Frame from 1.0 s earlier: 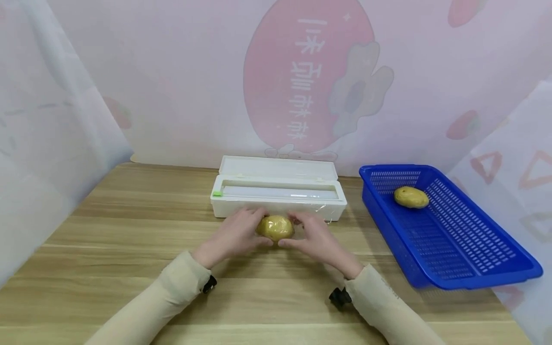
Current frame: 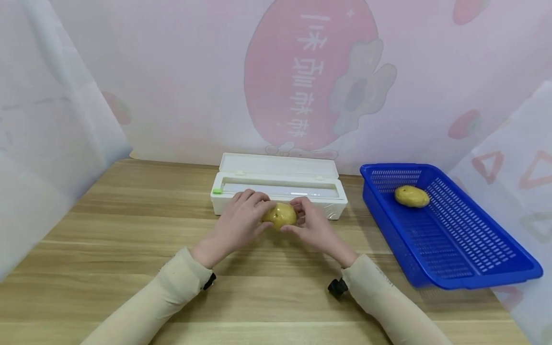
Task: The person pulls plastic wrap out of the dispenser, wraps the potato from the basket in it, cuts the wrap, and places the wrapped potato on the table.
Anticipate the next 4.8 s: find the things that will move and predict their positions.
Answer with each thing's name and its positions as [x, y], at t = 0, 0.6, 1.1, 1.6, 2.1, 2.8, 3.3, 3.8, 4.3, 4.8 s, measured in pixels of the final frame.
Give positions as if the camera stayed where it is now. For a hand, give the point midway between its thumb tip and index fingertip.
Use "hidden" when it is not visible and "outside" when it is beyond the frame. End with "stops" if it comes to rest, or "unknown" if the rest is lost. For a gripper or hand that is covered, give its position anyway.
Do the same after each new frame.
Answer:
yellow potato: [280, 216] [282, 215] [282, 216] [281, 224] [280, 223] [279, 228] [277, 227] [274, 233] stops
clear plastic wrap sheet: [283, 209] [284, 210] [284, 210] [283, 216] [281, 215] [279, 218] [272, 221] [262, 224] stops
left hand: [265, 214] [263, 211] [262, 213] [264, 223] [263, 221] [257, 222] [230, 197] [218, 195] stops
right hand: [275, 217] [275, 212] [278, 214] [277, 217] [276, 218] [278, 221] [276, 217] [260, 208] [230, 191] [209, 191]

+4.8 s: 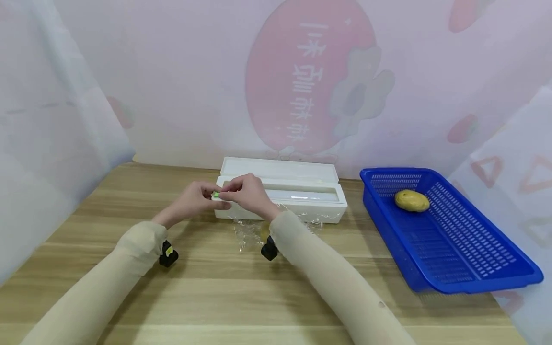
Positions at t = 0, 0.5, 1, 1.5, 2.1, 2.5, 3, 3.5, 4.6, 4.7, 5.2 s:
green slide cutter: [216, 195] [215, 195] [221, 195] [227, 194] [229, 196] [232, 196] [247, 197] [302, 199] [331, 201] [335, 201] [340, 202]
right hand: [211, 194] [209, 196] [212, 197] [217, 197] [222, 198] [224, 198] [239, 199] [292, 200] [318, 202] [326, 202] [330, 202]

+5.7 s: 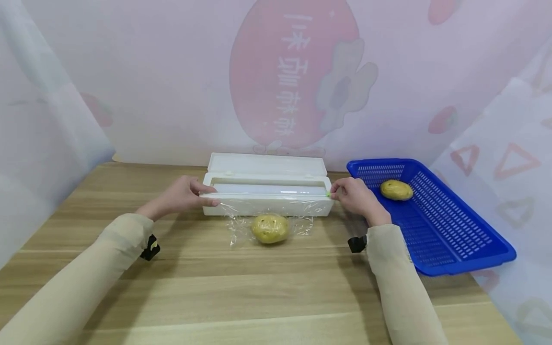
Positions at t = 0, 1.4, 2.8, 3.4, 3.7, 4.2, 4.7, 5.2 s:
clear plastic wrap sheet: [270, 218] [269, 221] [269, 227] stops
left hand: [209, 198] [207, 205] [205, 216] [205, 218] stops
right hand: [321, 195] [312, 207] [312, 222] [311, 227] [312, 232] [310, 226] [311, 206] [309, 213]

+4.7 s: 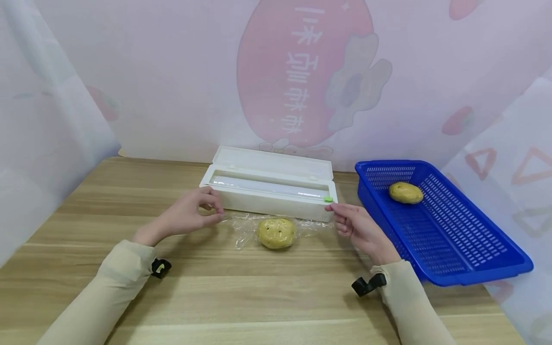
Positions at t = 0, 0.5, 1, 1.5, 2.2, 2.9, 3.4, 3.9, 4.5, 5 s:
yellow potato: [277, 232] [277, 232] [277, 232] [277, 237] [283, 255] [289, 268] [289, 265] [289, 266] [287, 262] [285, 258]
clear plastic wrap sheet: [276, 227] [276, 228] [276, 226] [277, 224] [277, 237] [283, 251] [287, 267] [287, 271] [282, 265] [281, 259]
left hand: [213, 217] [213, 217] [213, 216] [213, 210] [215, 215] [214, 232] [219, 285] [223, 289] [219, 267] [217, 258]
right hand: [317, 208] [314, 214] [320, 205] [325, 202] [329, 207] [340, 212] [331, 251] [329, 268] [318, 263] [318, 261]

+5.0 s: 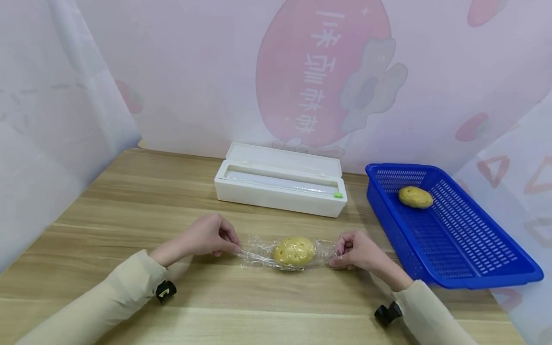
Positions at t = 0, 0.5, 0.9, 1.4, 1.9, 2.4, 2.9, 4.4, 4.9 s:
left hand: [229, 249] [229, 249] [230, 238] [260, 234] [275, 253] [273, 254] [274, 253] [271, 252] [266, 248]
right hand: [325, 258] [331, 251] [334, 234] [307, 235] [291, 239] [285, 243] [287, 250] [286, 244] [280, 276]

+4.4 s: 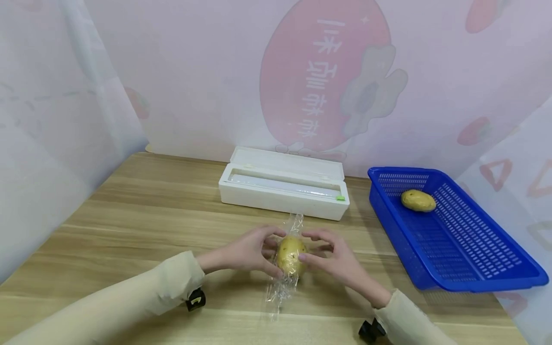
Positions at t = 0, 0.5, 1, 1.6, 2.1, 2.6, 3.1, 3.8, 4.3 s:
clear plastic wrap sheet: [287, 263] [286, 263] [288, 255] [294, 254] stops
left hand: [274, 253] [269, 250] [269, 261] [284, 263] [284, 259] [280, 252] [278, 251] [276, 243] [280, 252]
right hand: [289, 246] [283, 277] [283, 261] [286, 253] [284, 257] [285, 254] [288, 252] [290, 252] [293, 249]

